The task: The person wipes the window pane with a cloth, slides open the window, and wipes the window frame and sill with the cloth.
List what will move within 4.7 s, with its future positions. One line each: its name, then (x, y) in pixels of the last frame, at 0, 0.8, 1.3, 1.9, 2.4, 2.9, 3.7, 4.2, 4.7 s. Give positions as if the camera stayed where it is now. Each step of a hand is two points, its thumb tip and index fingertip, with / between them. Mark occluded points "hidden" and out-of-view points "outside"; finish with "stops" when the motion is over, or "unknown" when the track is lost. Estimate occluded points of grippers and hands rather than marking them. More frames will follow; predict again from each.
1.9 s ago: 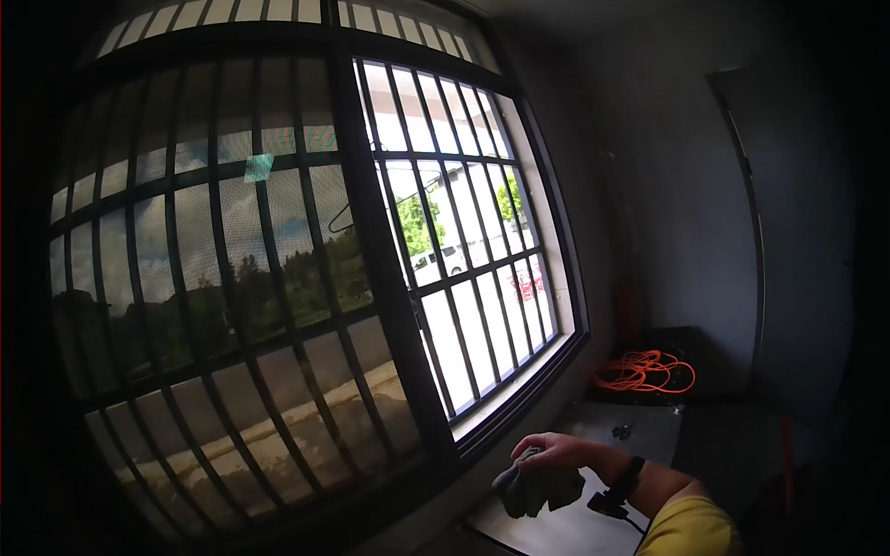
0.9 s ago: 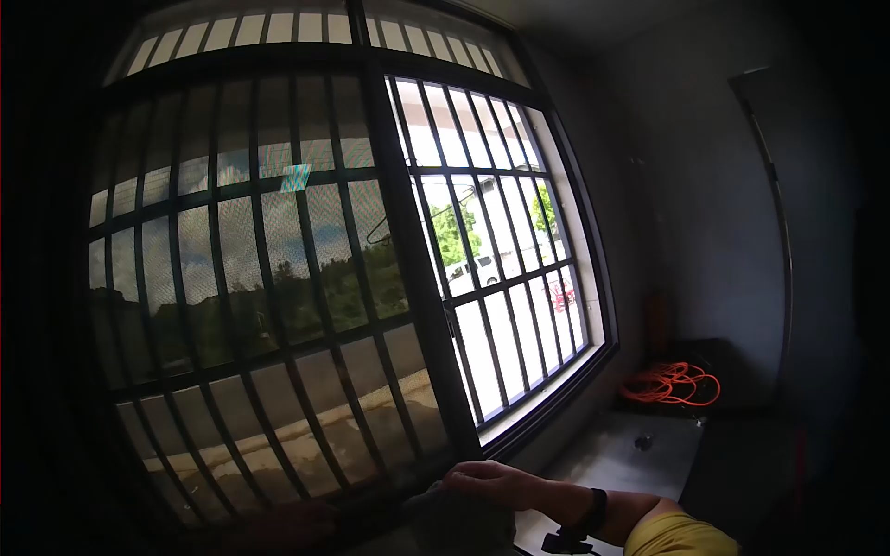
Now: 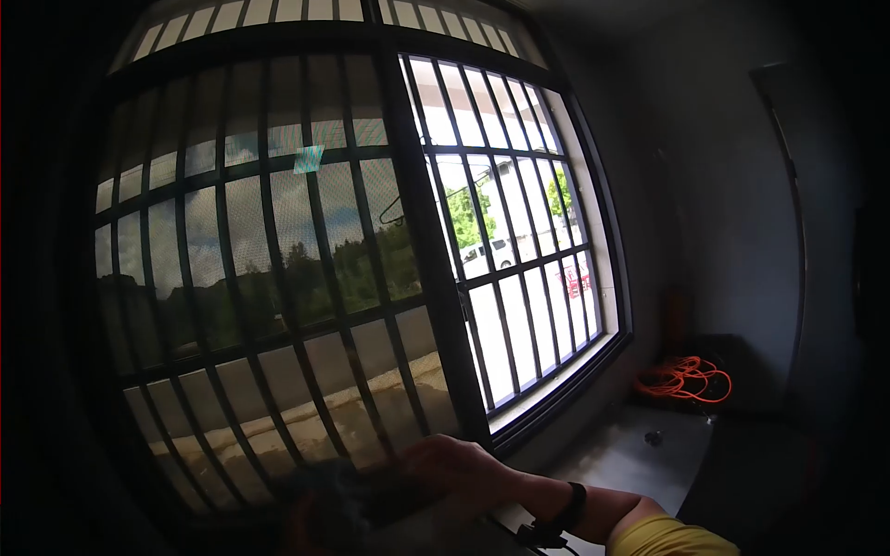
grey cleaning cloth: (331, 500) (264, 514) (207, 521) (168, 521) (210, 525) (166, 501) (330, 496) (441, 457) (487, 471)
black-framed sliding mesh screen: (278, 275) (278, 275) (278, 275) (240, 375) (273, 365) (300, 347) (357, 319) (484, 298) (523, 286)
left hand: (310, 490)/(338, 484) (244, 485)/(267, 488) (199, 509)/(169, 487) (159, 509)/(135, 494) (202, 516)/(184, 497) (163, 493)/(145, 479) (329, 479)/(300, 462) (440, 440)/(423, 430) (481, 456)/(468, 456)
right hand: (423, 471)/(411, 449) (513, 486)/(506, 483) (533, 514)/(527, 512) (514, 522)/(511, 521) (481, 532)/(478, 531) (480, 530)/(478, 531) (507, 528)/(501, 530) (567, 510)/(560, 514) (523, 483)/(522, 465)

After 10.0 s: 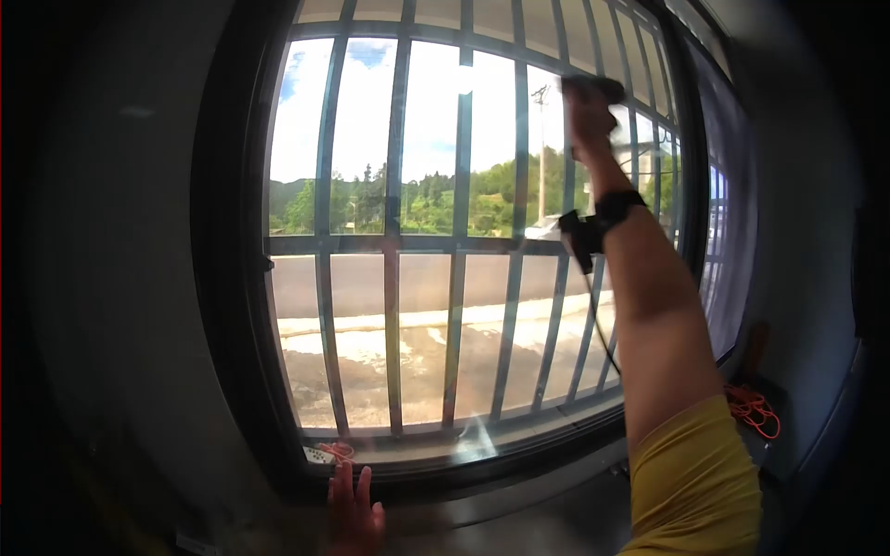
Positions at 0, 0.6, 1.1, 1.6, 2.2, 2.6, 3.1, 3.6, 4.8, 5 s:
grey cleaning cloth: (592, 95) (382, 259) (313, 348) (343, 456) (577, 423) (634, 401) (621, 407) (659, 385) (615, 402) (606, 404)
left hand: (377, 505)/(366, 474) (357, 501)/(361, 481) (360, 513)/(358, 483) (324, 505)/(313, 479) (316, 494)/(322, 467) (341, 497)/(342, 467) (296, 489)/(301, 457) (306, 484)/(302, 457) (286, 466)/(279, 465) (261, 460)/(259, 458)
right hand: (562, 93)/(568, 91) (402, 287)/(383, 272) (297, 397)/(279, 376) (359, 489)/(340, 481) (576, 444)/(576, 433) (628, 416)/(633, 403) (618, 425)/(620, 409) (656, 391)/(662, 386) (609, 414)/(620, 402) (605, 415)/(614, 399)

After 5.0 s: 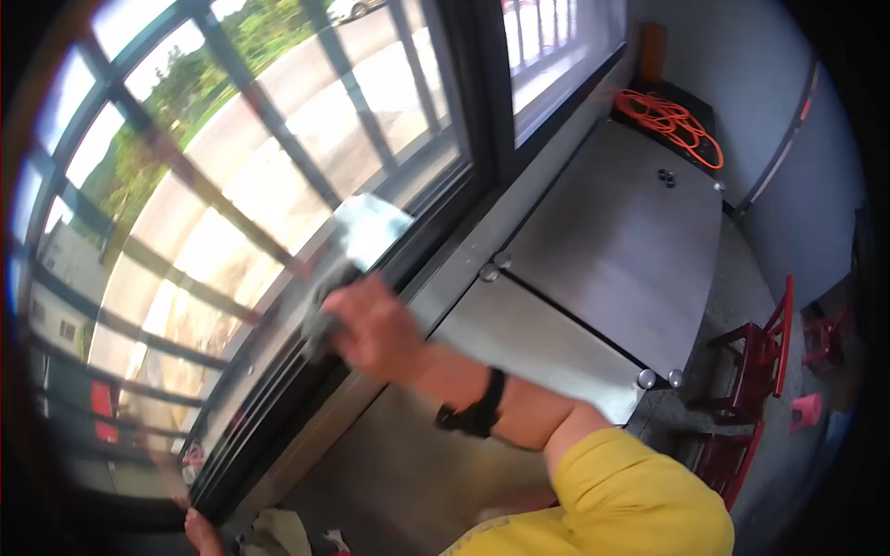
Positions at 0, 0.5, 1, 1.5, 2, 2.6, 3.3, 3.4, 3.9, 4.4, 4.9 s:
grey cleaning cloth: (328, 309) (269, 365) (444, 196) (336, 330) (395, 338) (415, 370) (308, 349) (315, 343) (399, 265) (460, 222) (474, 206)
black-framed sliding glass window pane: (188, 160) (188, 160) (188, 160) (188, 160) (216, 197) (222, 214) (269, 114) (285, 100) (396, 18) (460, 15) (473, 3)
left hand: (194, 515)/(194, 513) (194, 516)/(196, 516) (198, 516)/(198, 514) (207, 510)/(204, 511) (230, 473)/(227, 482) (299, 398)/(295, 394) (360, 498)/(365, 496) (365, 503)/(369, 502) (378, 497)/(375, 494) stops
right hand: (342, 320)/(338, 293) (271, 395)/(242, 380) (427, 217)/(437, 196) (343, 357)/(325, 328) (397, 346)/(392, 322) (412, 364)/(410, 324) (288, 326)/(298, 278) (299, 312)/(308, 265) (378, 218)/(412, 192) (443, 154)/(462, 156) (451, 145)/(477, 145)

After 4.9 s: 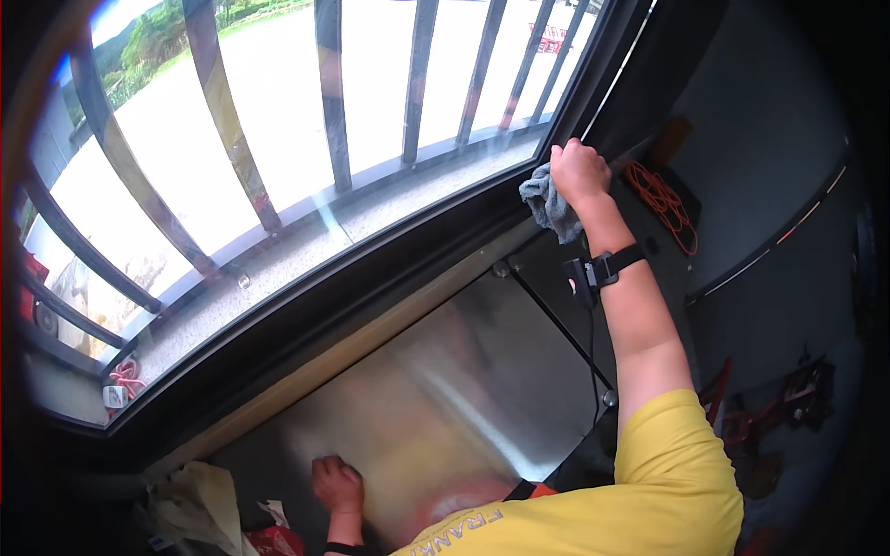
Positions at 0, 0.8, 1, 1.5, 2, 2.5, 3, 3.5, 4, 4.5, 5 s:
grey cleaning cloth: (549, 202) (514, 200) (473, 216) (457, 262) (548, 297) (511, 230) (471, 234) (545, 191) (552, 249) (532, 332) (491, 300)
black-framed sliding glass window pane: (630, 63) (616, 88) stops
left hand: (340, 468)/(339, 465) (342, 466)/(337, 464) (343, 465)/(338, 462) (343, 466)/(340, 463) (342, 466)/(339, 462) (343, 464)/(338, 462) (440, 388)/(424, 367) (511, 293)/(475, 269) (522, 293)/(512, 288) (519, 314)/(524, 300) (432, 306)/(441, 290)
right hand: (558, 147)/(570, 156) (493, 205)/(515, 207) (443, 237)/(473, 231) (494, 238)/(493, 231) (560, 277)/(539, 242) (523, 197)/(518, 185) (474, 251)/(483, 216) (550, 202)/(558, 194) (591, 224)/(589, 209) (526, 312)/(514, 292) (580, 246)/(577, 242)

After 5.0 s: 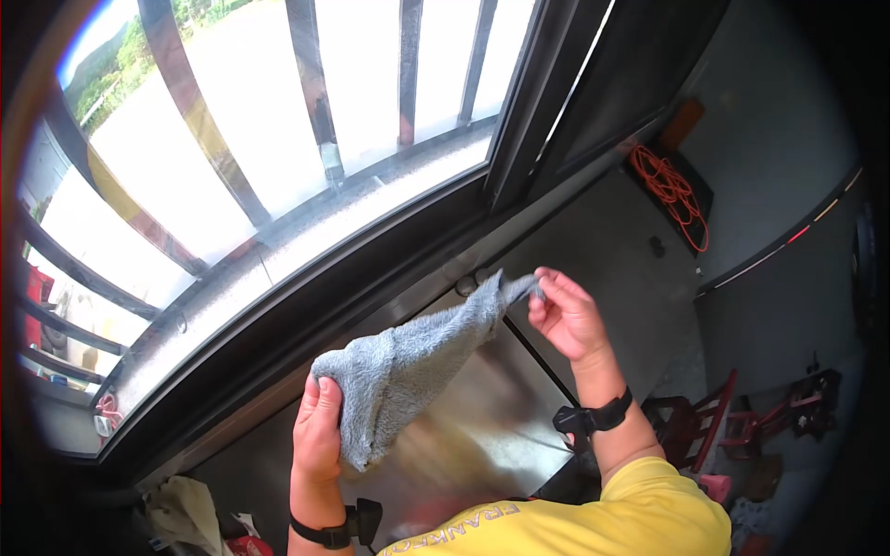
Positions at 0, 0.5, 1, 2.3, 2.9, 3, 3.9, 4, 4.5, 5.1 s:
grey cleaning cloth: (406, 364) (438, 336) (439, 341) (423, 358) (432, 354) (431, 356) (430, 356) (412, 368) (225, 471) (124, 488)
left hand: (326, 378)/(344, 353) (397, 343)/(416, 327) (398, 350)/(417, 334) (378, 377)/(398, 355) (398, 380)/(420, 363) (403, 378)/(425, 362) (385, 372)/(408, 353) (368, 381)/(394, 361) (189, 486)/(185, 457) (113, 494)/(103, 486)
right hand: (542, 282)/(539, 275) (464, 231)/(471, 207) (455, 228)/(480, 218) (440, 222)/(467, 233) (449, 223)/(464, 223) (436, 229)/(449, 222) (457, 236)/(466, 234) (423, 251)/(439, 250) (219, 407)/(234, 404) (144, 476)/(158, 453)

